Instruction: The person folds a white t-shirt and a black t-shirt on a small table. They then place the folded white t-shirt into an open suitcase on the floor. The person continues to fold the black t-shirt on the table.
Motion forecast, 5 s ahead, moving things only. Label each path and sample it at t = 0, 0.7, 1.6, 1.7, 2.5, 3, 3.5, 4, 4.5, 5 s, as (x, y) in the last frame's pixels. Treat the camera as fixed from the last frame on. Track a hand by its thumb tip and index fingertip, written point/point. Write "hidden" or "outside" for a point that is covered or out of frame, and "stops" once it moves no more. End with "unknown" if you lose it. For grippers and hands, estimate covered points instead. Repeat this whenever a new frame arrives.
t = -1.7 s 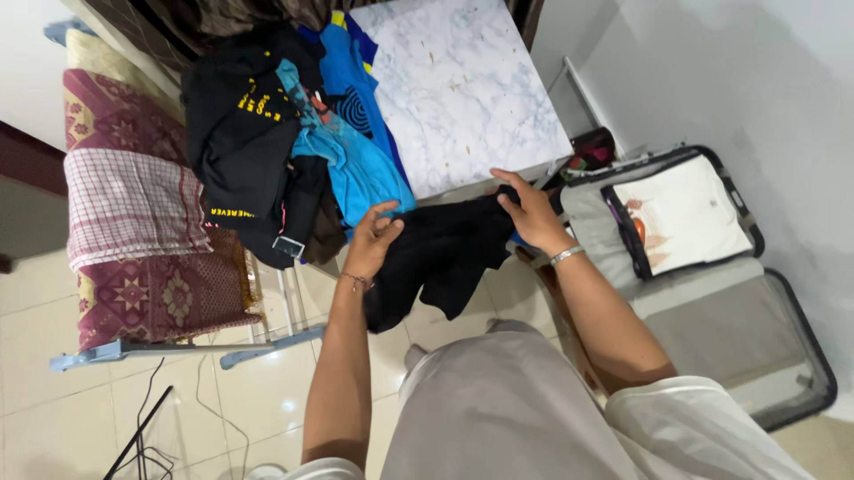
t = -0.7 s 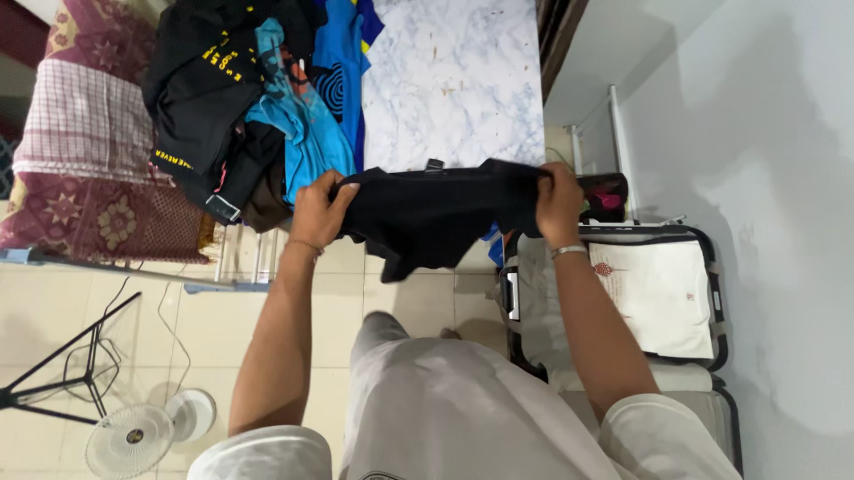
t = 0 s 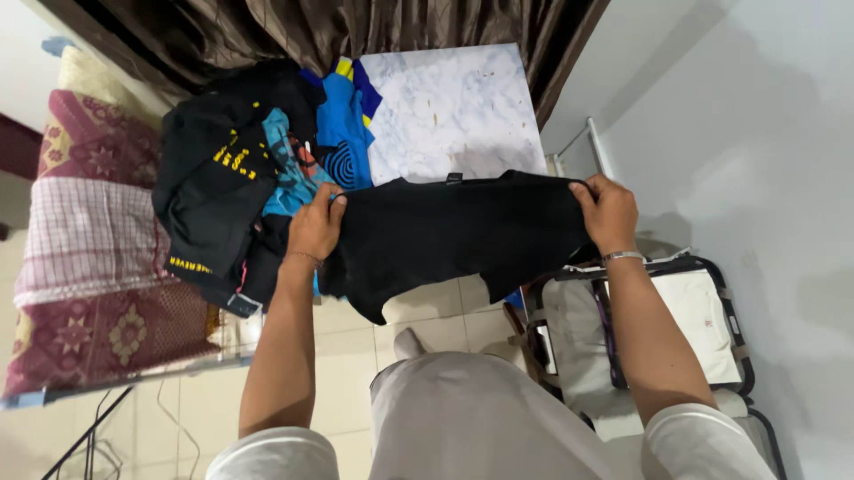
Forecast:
black t-shirt: (454, 237) (457, 164) (457, 164) (453, 159) (448, 160) (446, 184) (449, 195) (439, 198) (431, 179) (426, 191)
left hand: (342, 199)/(337, 193) (346, 97)/(336, 100) (402, 134)/(382, 109) (401, 124)/(381, 98) (399, 199)/(375, 176) (372, 265)/(350, 251) (367, 294)/(354, 295) (352, 309)/(348, 306) (360, 298)/(350, 295) (360, 301)/(356, 303)
right hand: (571, 185)/(585, 193) (560, 82)/(566, 85) (488, 127)/(496, 101) (486, 119)/(493, 93) (502, 170)/(507, 148) (486, 246)/(492, 221) (495, 298)/(495, 263) (490, 282)/(490, 257) (365, 187)/(363, 180) (324, 171)/(317, 159)

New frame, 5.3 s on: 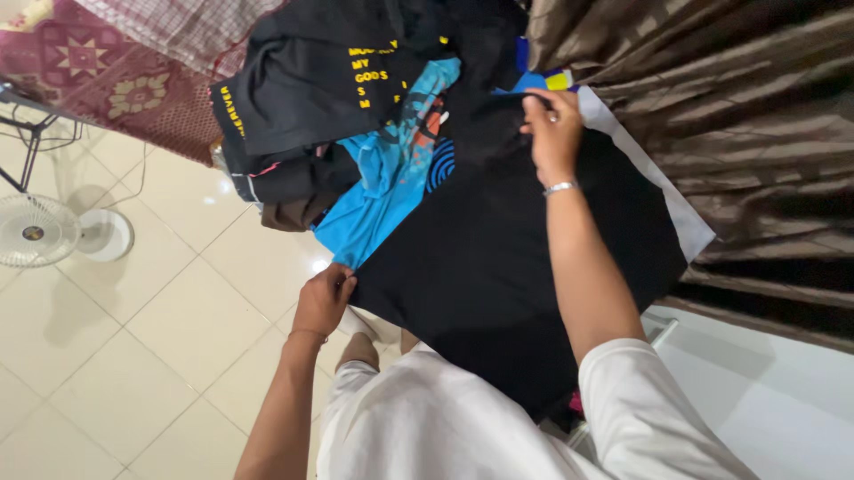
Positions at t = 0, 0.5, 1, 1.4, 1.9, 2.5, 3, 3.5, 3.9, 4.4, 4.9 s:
black t-shirt: (520, 253) (555, 282) (573, 289) (558, 279) (564, 263) (574, 249) (562, 248) (550, 260) (541, 259) stops
left hand: (353, 278)/(348, 272) (401, 345)/(401, 336) (427, 322)/(424, 320) (427, 309)/(423, 302) (421, 319)/(413, 311) (417, 323)/(399, 309) (379, 306)/(369, 290) (352, 326)/(351, 300) (342, 318)/(341, 310) (347, 324)/(339, 303) (358, 301)/(352, 295)
right hand: (527, 99)/(528, 93) (624, 189)/(633, 203) (655, 221)/(682, 203) (580, 151)/(601, 125) (593, 119)/(603, 112) (568, 165)/(571, 153) (440, 305)/(429, 291) (415, 322)/(403, 319) (403, 333)/(390, 333) (408, 339)/(401, 340) (405, 342)/(401, 343)

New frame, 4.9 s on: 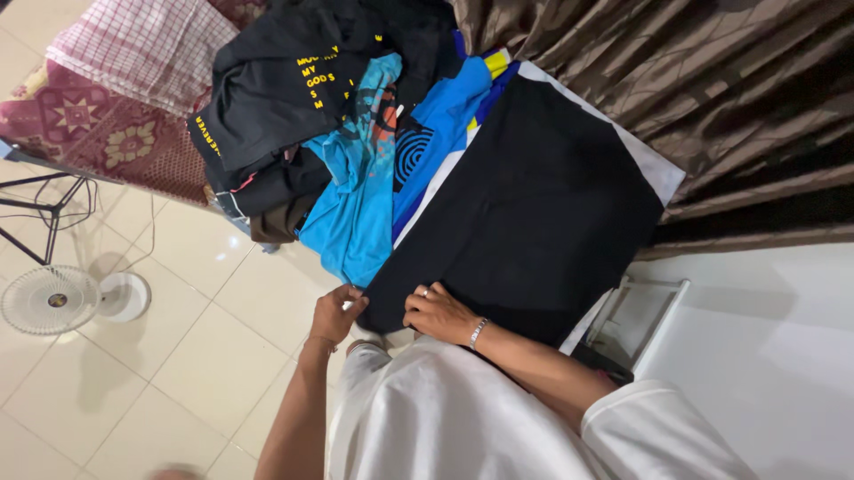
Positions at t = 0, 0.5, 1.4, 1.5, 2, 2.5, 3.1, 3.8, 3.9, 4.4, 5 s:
black t-shirt: (523, 220) (521, 215) (541, 218) (544, 214) (561, 190) (556, 205) (551, 219) (563, 209) (562, 206) (567, 199) (564, 194)
left hand: (365, 300)/(359, 296) (355, 299)/(351, 297) (456, 248)/(456, 209) (470, 236)/(467, 199) (488, 212)/(478, 178) (539, 166)/(533, 147) (543, 173)/(548, 155) (492, 149)/(488, 148) (493, 147)/(489, 146) (490, 143)/(484, 142) (490, 195)/(485, 158)
right hand: (415, 324)/(410, 326) (406, 324)/(403, 324) (496, 145)/(505, 114) (497, 132)/(509, 100) (509, 107)/(530, 69) (570, 124)/(569, 110) (598, 151)/(597, 144) (540, 85)/(545, 84) (535, 96)/(541, 87) (530, 77)/(537, 71) (500, 123)/(521, 90)

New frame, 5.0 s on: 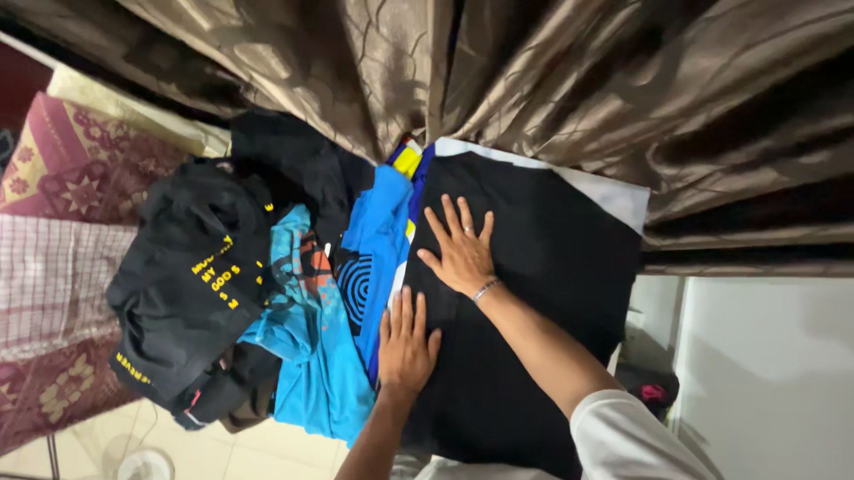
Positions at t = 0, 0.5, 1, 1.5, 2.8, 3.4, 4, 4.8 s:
black t-shirt: (514, 307) (482, 322) (471, 354) (463, 363) (507, 337) (479, 306) (468, 324) (449, 318)
left hand: (438, 335)/(419, 298) (390, 443)/(380, 405) (337, 460)/(358, 433) (325, 434)/(328, 401) (517, 391)/(527, 372) (586, 335)/(582, 331) (514, 285)/(502, 272) (434, 246)/(414, 232)
right hand: (421, 254)/(429, 210) (398, 288)/(403, 252) outside/(389, 455) outside (534, 468)/(560, 460) (511, 470)/(522, 467) (485, 470)/(500, 453) (431, 466)/(441, 442)

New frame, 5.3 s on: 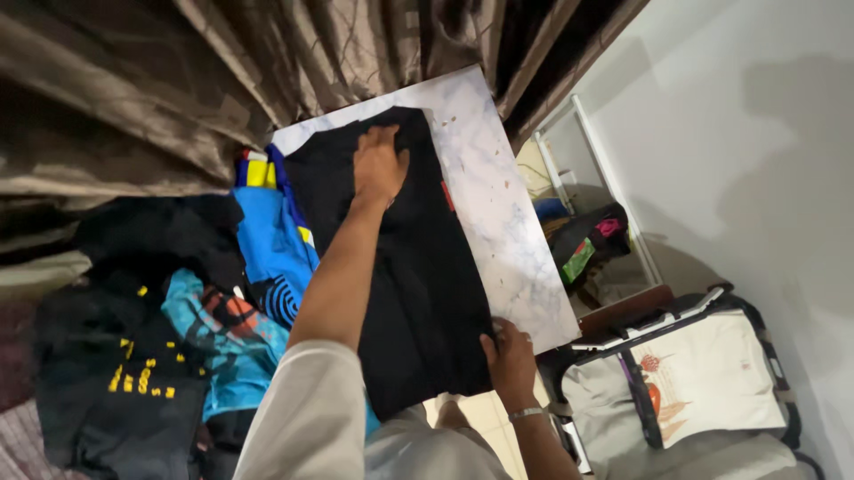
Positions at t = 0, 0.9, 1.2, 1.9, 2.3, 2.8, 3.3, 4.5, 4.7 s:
black t-shirt: (400, 260) (394, 251) (398, 272) (431, 292) (434, 292) (440, 311) (422, 288) (409, 273) (407, 269)
left hand: (406, 151)/(395, 128) (432, 280)/(427, 274) (459, 381)/(448, 382) (468, 399)/(454, 385) (454, 418)/(451, 408) (458, 430)/(445, 401) (427, 386)/(423, 369) (351, 244)/(345, 220) (359, 236)/(343, 207)
right hand: (484, 334)/(495, 320) (485, 363)/(498, 348) (495, 388)/(510, 380) (522, 396)/(523, 389) (530, 388)/(529, 375) (505, 400)/(503, 368) (473, 362)/(481, 326) (441, 211)/(465, 181) (441, 209)/(464, 178)

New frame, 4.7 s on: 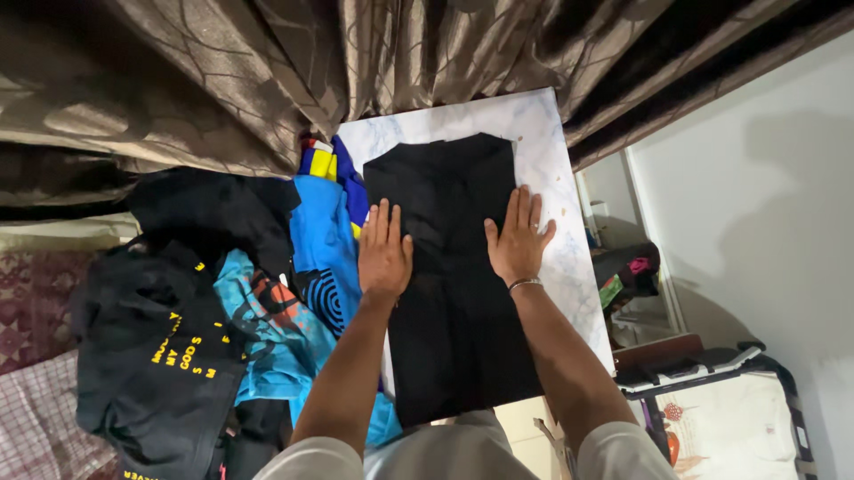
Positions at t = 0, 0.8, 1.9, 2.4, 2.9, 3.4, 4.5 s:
black t-shirt: (451, 276) (453, 277) (467, 277) (467, 286) (469, 275) (480, 279) (472, 277)
left hand: (407, 237)/(396, 206) (403, 237)/(393, 207) (430, 260)/(404, 245) (416, 287)/(406, 284) (487, 291)/(460, 262) (445, 281)/(429, 285) (520, 270)/(511, 262)
right hand: (489, 220)/(517, 192) (515, 211)/(527, 194) (439, 212)/(436, 188) (417, 201)/(417, 193) (497, 211)/(511, 170) (445, 205)/(438, 190) (502, 185)/(504, 179)

